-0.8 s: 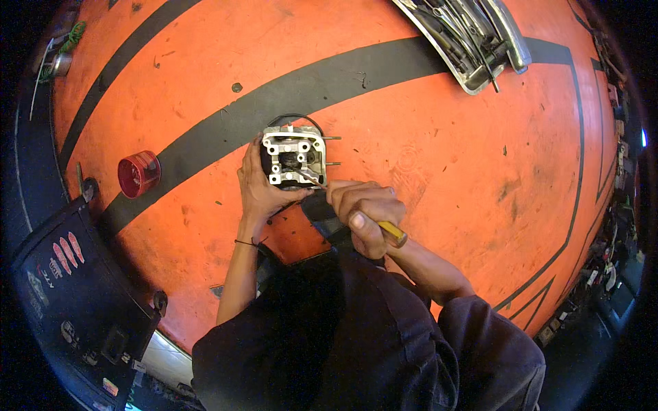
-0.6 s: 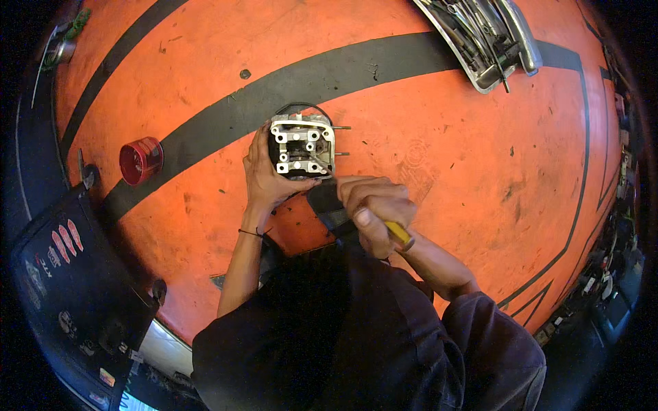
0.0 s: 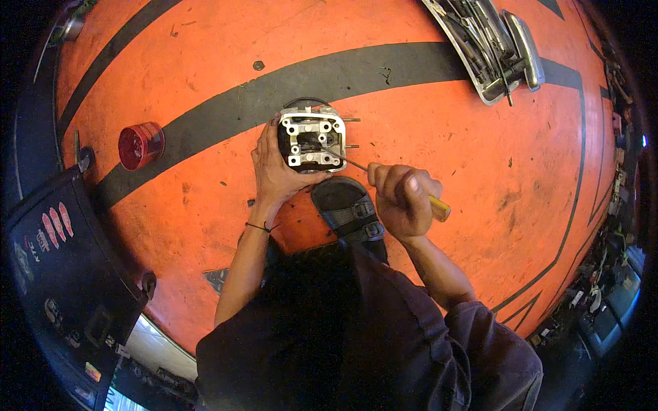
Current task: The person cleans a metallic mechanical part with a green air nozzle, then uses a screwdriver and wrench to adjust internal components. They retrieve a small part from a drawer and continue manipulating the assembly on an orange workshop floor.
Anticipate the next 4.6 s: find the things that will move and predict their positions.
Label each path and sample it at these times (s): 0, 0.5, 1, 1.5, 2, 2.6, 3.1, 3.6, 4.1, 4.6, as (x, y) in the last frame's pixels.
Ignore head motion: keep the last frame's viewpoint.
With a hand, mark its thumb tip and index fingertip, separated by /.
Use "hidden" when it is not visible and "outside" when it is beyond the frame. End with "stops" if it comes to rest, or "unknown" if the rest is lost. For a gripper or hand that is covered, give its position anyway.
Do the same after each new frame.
metal cylinder head with black cable: (313, 140) (310, 140) (304, 137) (271, 110) (276, 116) (281, 117) (281, 119) (283, 119) (289, 112) (288, 113)
yellow-handled screwdriver: (389, 181) (395, 184) (388, 145) (392, 153) (393, 198) (342, 196) (335, 195) (338, 198) (344, 183) (355, 168)
left hand: (328, 173)/(275, 117) (325, 175)/(271, 117) (319, 171)/(267, 119) (284, 134)/(235, 110) (272, 93)/(260, 84) (271, 93)/(253, 88) (274, 91)/(261, 93) (271, 91)/(259, 99) (263, 87)/(277, 105) (266, 88)/(274, 108)
right hand: (418, 174)/(407, 203) (415, 186)/(401, 209) (417, 121)/(408, 149) (394, 172)/(389, 153) (405, 224)/(398, 199) (356, 212)/(345, 190) (349, 211)/(337, 185) (349, 214)/(338, 191) (360, 203)/(348, 182) (376, 188)/(359, 167)

